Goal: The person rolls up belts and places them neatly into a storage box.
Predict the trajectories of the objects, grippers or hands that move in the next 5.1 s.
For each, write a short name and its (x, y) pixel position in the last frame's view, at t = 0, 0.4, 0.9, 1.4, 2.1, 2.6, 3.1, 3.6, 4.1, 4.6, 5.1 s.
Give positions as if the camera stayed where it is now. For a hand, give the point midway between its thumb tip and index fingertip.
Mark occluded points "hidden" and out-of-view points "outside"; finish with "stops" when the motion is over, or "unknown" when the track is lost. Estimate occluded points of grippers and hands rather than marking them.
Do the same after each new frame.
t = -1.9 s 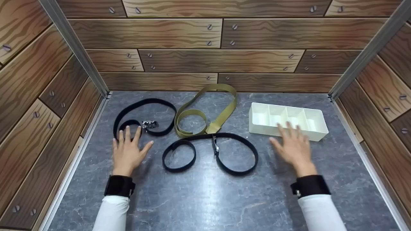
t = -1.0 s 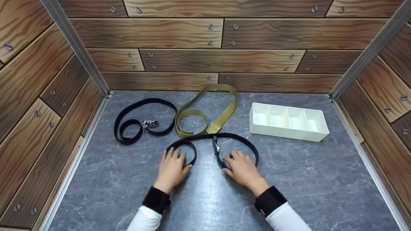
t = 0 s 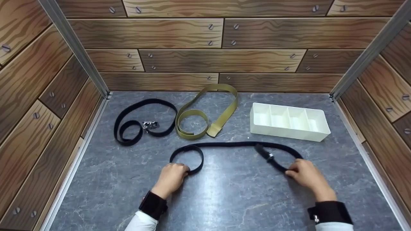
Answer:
black leather belt with metal buckle: (228, 144) (229, 144) (230, 138) (231, 138) (230, 138) (230, 137) (229, 136) (228, 136) (226, 136) stops
left hand: (194, 174) (194, 175) (199, 175) (204, 175) (187, 166) (193, 167) (189, 167) (188, 166) (190, 165) (195, 166) (195, 166)
right hand: (289, 174) (294, 173) (264, 164) (215, 159) (208, 160) (203, 167) (201, 168) (206, 171) (205, 177) (204, 176) (206, 168)

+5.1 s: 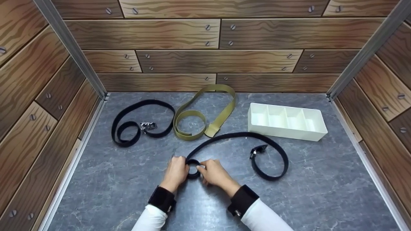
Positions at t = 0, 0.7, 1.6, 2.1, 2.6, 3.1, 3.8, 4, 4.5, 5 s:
black leather belt with metal buckle: (221, 137) (220, 143) (218, 145) (216, 143) (215, 144) (213, 146) (210, 145) (207, 143) (206, 141) (212, 142)
left hand: (193, 167) (195, 168) (198, 167) (198, 163) (200, 161) (202, 162) (196, 160) (191, 158) (189, 159) (196, 162)
right hand: (203, 168) (202, 168) (208, 169) (206, 162) (207, 158) (209, 162) (255, 156) (258, 159) (292, 170) (298, 160)

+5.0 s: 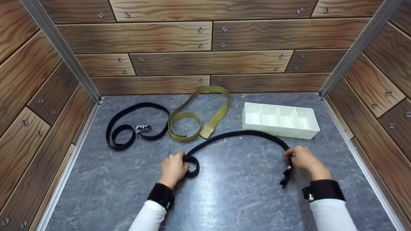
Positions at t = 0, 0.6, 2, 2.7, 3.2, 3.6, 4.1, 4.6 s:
black leather belt with metal buckle: (207, 142) (207, 143) (207, 148) (206, 150) (204, 153) (202, 153) (200, 155) (200, 158)
left hand: (191, 163) (194, 162) (200, 161) (204, 162) (204, 162) (205, 159) stops
right hand: (292, 158) (218, 163) (207, 164) (208, 161) (211, 165) (210, 161) stops

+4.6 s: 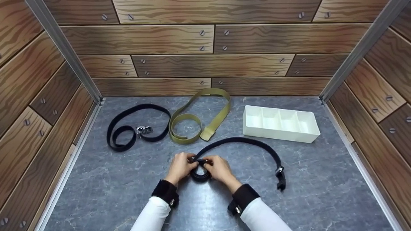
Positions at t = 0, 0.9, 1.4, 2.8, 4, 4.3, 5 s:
right hand: (209, 163) (211, 163) (215, 165) (214, 163) (247, 149) (236, 151) (211, 164)

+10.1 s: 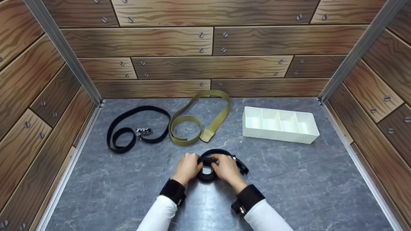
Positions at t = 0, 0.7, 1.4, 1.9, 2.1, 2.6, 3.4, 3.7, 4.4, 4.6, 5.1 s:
black leather belt with metal buckle: (207, 168) (208, 167) (209, 167) (207, 167) (207, 167) (207, 168) (209, 168) (207, 163) (210, 165) (211, 165) (217, 168)
left hand: (207, 165) (208, 164) (208, 162) (207, 164) (207, 164) (208, 164) (209, 160) (210, 155) (214, 156) (214, 156) (221, 158)

